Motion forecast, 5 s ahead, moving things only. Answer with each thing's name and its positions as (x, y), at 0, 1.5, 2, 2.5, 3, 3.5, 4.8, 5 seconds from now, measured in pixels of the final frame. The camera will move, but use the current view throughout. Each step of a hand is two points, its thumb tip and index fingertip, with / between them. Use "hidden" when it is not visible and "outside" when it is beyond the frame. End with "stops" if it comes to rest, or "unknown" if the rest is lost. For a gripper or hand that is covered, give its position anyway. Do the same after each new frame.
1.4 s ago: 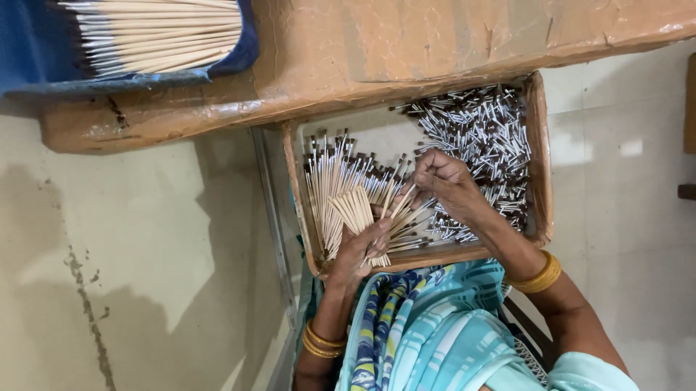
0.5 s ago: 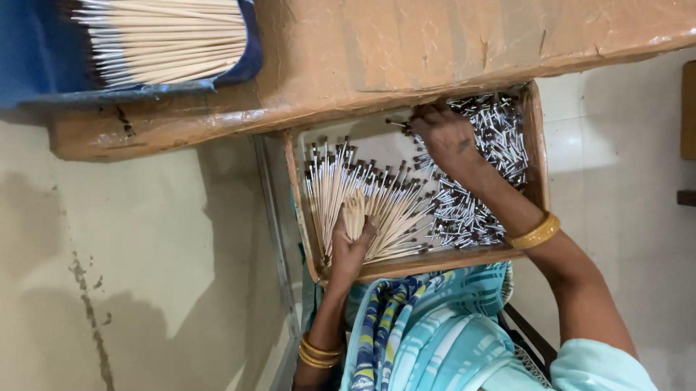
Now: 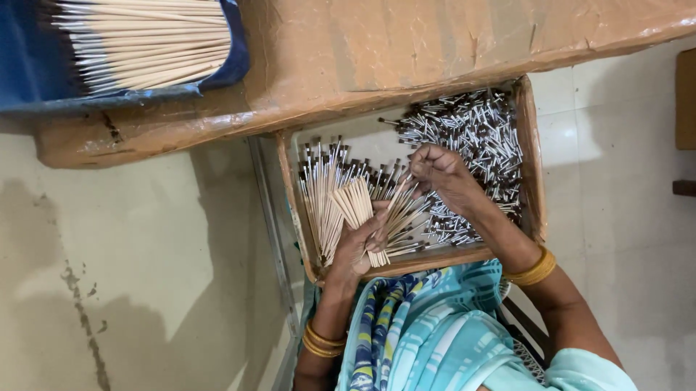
bundle of wooden brush handles: (360, 215) (346, 223) (357, 224) (371, 225) (340, 222) (350, 222) stops
wooden brush handle: hidden (361, 208) (388, 207) (391, 204) hidden hidden hidden hidden
left hand: (381, 216)/(387, 205) (363, 226)/(366, 222) (384, 232)/(384, 221) (378, 229)/(377, 221) (354, 226)/(357, 216) (373, 226)/(379, 212) (365, 225)/(369, 224) (370, 227)/(372, 222)
right hand: (418, 164)/(415, 167) (388, 152)/(388, 150) (405, 172)/(402, 177) (397, 184)/(395, 187) (410, 132)/(403, 121) (403, 169)/(401, 171) (390, 168)/(388, 169) (397, 174)/(396, 178)

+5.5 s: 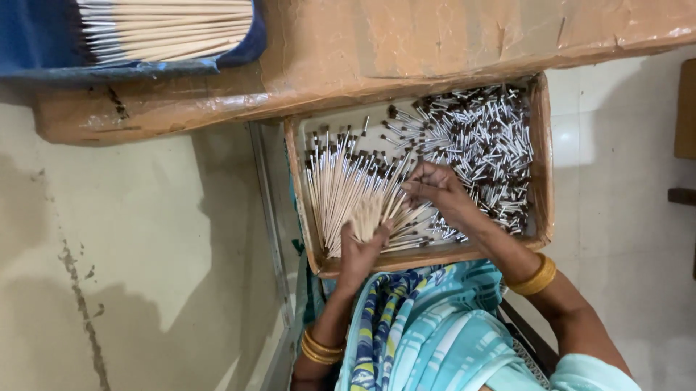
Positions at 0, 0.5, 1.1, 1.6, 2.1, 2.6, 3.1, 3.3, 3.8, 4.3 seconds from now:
bundle of wooden brush handles: (367, 217) (375, 223) (367, 215) (348, 216) (358, 217) (356, 220) (347, 218) (351, 218) (375, 231) (344, 212)
wooden brush handle: hidden hidden hidden (379, 201) (397, 201) hidden hidden hidden hidden hidden
left hand: (387, 228)/(387, 225) (370, 233)/(366, 214) (365, 229)/(360, 208) (370, 217)/(371, 203) (382, 222)/(389, 211) (368, 228)/(367, 217) (369, 219)/(370, 208) (370, 219)/(379, 205) (379, 230)/(379, 214) (362, 216)/(365, 207)
right hand: (408, 187)/(410, 190) (386, 162)/(397, 162) (392, 166)/(393, 165) (404, 151)/(400, 150) (410, 177)/(411, 180) (402, 155)/(395, 143) (391, 160)/(388, 157) (404, 167)/(400, 170) (396, 178)/(396, 183) (383, 138)/(376, 127)

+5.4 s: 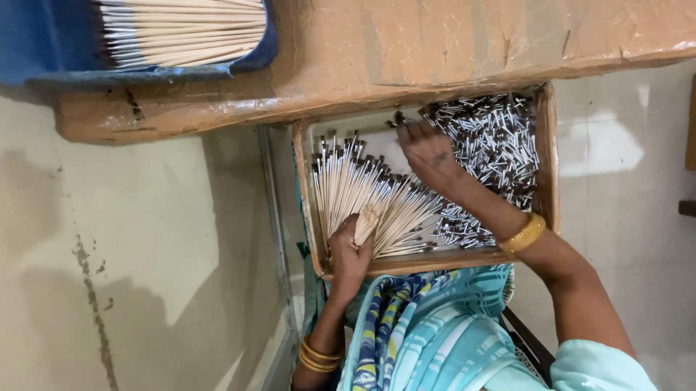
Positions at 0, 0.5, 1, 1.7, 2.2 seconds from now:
bundle of wooden brush handles: (365, 224) (354, 217) (359, 221) (348, 223) (358, 224)
left hand: (370, 232)/(370, 215) (376, 217)/(376, 204) (387, 223)/(388, 214) (360, 231)/(357, 218) (379, 227)/(389, 218)
right hand: (406, 146)/(405, 135) (403, 152)/(404, 148) (408, 179)/(411, 182) (403, 147)/(394, 132) (409, 172)/(406, 174)

